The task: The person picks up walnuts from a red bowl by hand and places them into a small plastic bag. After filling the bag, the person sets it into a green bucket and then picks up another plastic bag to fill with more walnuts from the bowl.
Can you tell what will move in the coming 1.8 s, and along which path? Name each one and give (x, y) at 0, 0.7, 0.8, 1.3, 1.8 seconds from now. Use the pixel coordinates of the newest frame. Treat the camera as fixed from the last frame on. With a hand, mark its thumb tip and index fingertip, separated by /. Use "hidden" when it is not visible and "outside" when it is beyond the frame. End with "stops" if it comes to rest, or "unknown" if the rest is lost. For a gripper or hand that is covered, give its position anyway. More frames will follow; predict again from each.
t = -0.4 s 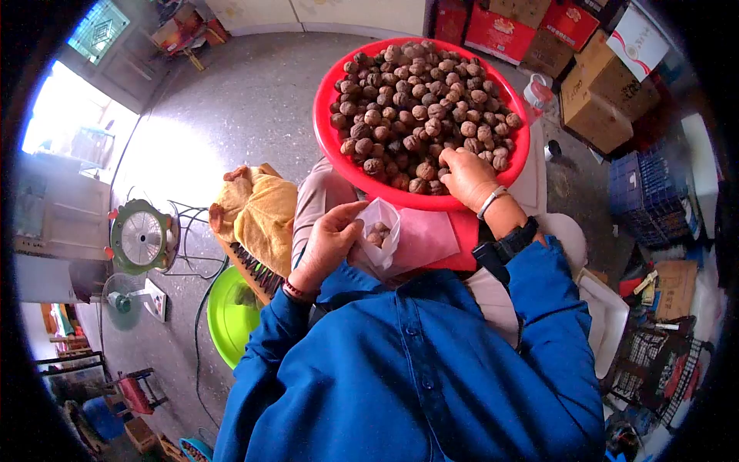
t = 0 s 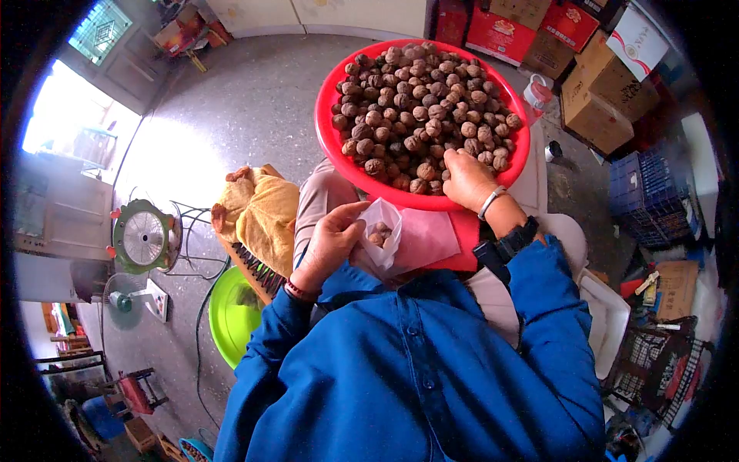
brown walnut: hidden hidden hidden (432, 178) (421, 190)
right hand: (451, 173)/(449, 161) (437, 183)/(443, 178) (437, 182)/(444, 178) (429, 180)/(436, 173) (402, 200)/(401, 194)

